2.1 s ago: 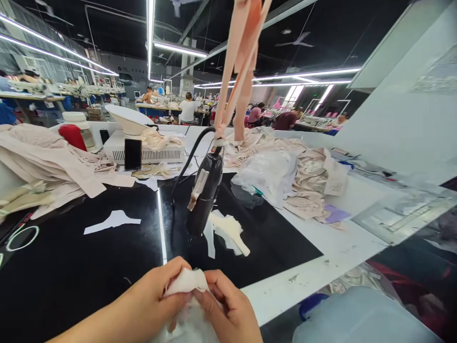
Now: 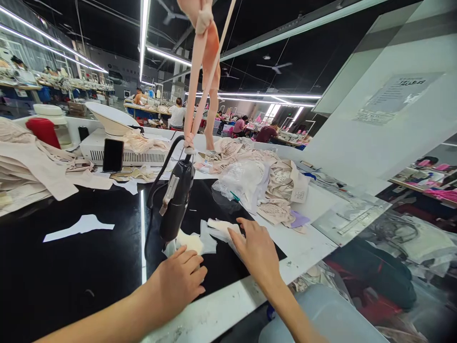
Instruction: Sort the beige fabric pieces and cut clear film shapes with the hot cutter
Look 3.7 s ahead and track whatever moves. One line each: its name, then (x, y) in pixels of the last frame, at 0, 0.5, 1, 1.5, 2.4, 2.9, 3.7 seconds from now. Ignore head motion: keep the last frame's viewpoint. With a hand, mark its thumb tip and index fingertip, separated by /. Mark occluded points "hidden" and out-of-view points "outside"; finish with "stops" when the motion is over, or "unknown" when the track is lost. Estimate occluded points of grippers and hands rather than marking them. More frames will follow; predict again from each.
cream fabric piece on sheer layers: (189, 242) (191, 241) (191, 245) (186, 253) (190, 245) stops
clear film shape: hidden hidden hidden (172, 255) (136, 301) (89, 299) (93, 262)
left hand: (205, 289)/(205, 272) (202, 292)/(200, 274) (200, 306)/(199, 295) (170, 328)/(173, 322) (129, 289)/(133, 280) (82, 280)/(79, 283) (83, 248)/(80, 251)
right hand: (231, 230)/(234, 224) (209, 242)/(201, 242) (202, 232)/(195, 229) (178, 227)/(175, 232) (141, 286)/(141, 299) (111, 284)/(113, 297) (111, 272)/(104, 267)

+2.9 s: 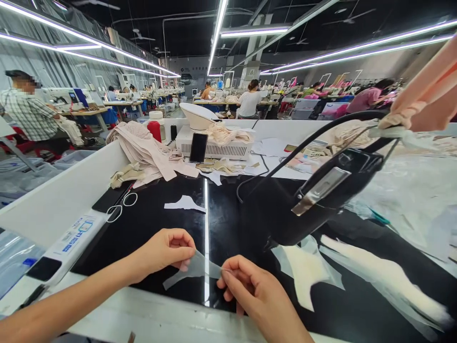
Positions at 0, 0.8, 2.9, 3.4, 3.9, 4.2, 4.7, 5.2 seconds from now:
clear film shape: (196, 270) (191, 238) (198, 245) stops
clear film shape: hidden hidden (402, 302) (435, 306) outside (298, 309) (234, 275) (229, 283)
left hand: (197, 253)/(193, 254) (191, 226)/(187, 227) unknown
right hand: (221, 268)/(221, 280) (217, 257)/(209, 249) (418, 313)/(405, 302) (444, 293)/(419, 287) outside/(448, 280) (328, 297)/(310, 290) (282, 267)/(272, 260) (231, 282)/(231, 300)

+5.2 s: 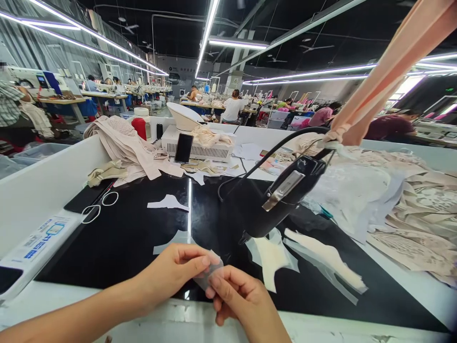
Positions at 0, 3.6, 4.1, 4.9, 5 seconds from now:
clear film shape: (208, 273) (173, 277) (178, 261) (184, 238) (185, 237)
left hand: (217, 259)/(222, 271) (161, 281)/(158, 295) (175, 249)/(178, 248) (178, 232)/(176, 232) (176, 232)/(174, 236)
right hand: (210, 272)/(209, 288) (200, 268)/(182, 269) (181, 252)/(182, 264) (196, 236)/(188, 233) (195, 236)/(188, 232)

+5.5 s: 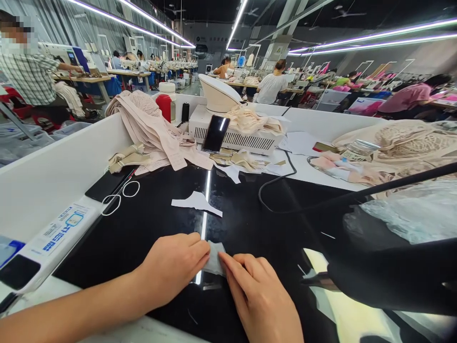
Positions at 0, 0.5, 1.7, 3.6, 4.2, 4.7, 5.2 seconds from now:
black hot cutter: (407, 274) (407, 274) (407, 274) outside (363, 229) (367, 229) (348, 225)
clear film shape: (214, 261) (215, 260) (215, 260) (237, 292) stops
clear film shape: (214, 258) (216, 258) (215, 258) (237, 292) stops
left hand: (204, 253)/(201, 259) (203, 254)/(205, 256) (202, 254)/(207, 251) (231, 306)/(229, 278) (230, 304)/(226, 281) stops
right hand: (233, 265)/(220, 252) (233, 265)/(219, 253) (231, 266)/(222, 251) outside/(447, 202) (286, 225)/(319, 202) (280, 222)/(312, 201) (273, 216)/(305, 198)

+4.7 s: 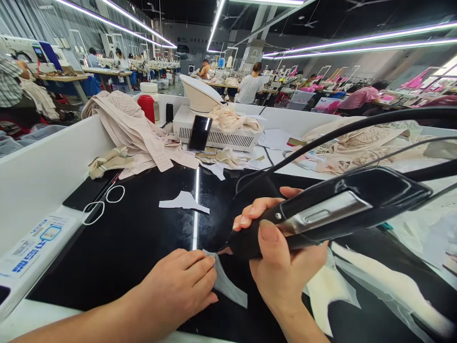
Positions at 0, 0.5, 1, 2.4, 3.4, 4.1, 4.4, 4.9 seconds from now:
black hot cutter: (326, 212) (312, 209) (307, 210) (413, 267) (402, 264) (400, 274) (407, 266) (307, 232)
left hand: (220, 293)/(216, 271) (218, 294)/(215, 272) (219, 294)/(216, 272) (217, 297)/(216, 279) (242, 322)/(241, 301) (238, 321)/(240, 302) (193, 297)/(204, 274) (171, 286)/(174, 276)
right hand: (257, 213)/(282, 191) (251, 208)/(277, 189) (246, 211)/(271, 191) (334, 272)/(357, 238) (334, 274)/(354, 242) (330, 283)/(349, 248) (324, 283)/(357, 234) (226, 251)/(253, 213)

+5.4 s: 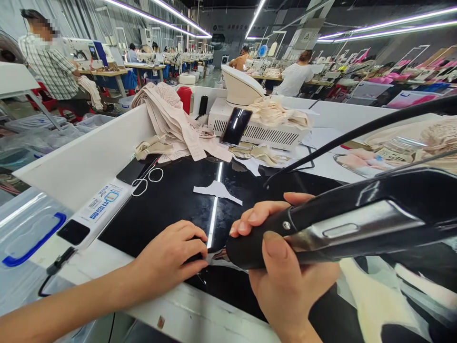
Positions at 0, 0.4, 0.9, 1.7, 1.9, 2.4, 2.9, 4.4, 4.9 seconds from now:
black hot cutter: (350, 224) (338, 226) (316, 225) (310, 226) (303, 223) (301, 228) (374, 233) (341, 228) (321, 238)
left hand: (204, 260)/(204, 260) (198, 261)/(208, 256) (190, 270)/(200, 263) (193, 274)/(204, 267) (187, 271)/(195, 266) (188, 262)/(199, 258) (205, 253)/(214, 250) (206, 284)/(229, 245) (207, 283)/(231, 247)
right hand: (263, 224)/(288, 198) (259, 227)/(284, 201) (250, 223)/(274, 199) (241, 226)/(263, 201) (240, 225)/(262, 200) (237, 227)/(257, 204) (307, 216)/(329, 194) (269, 220)/(290, 197) (260, 238)/(277, 208)

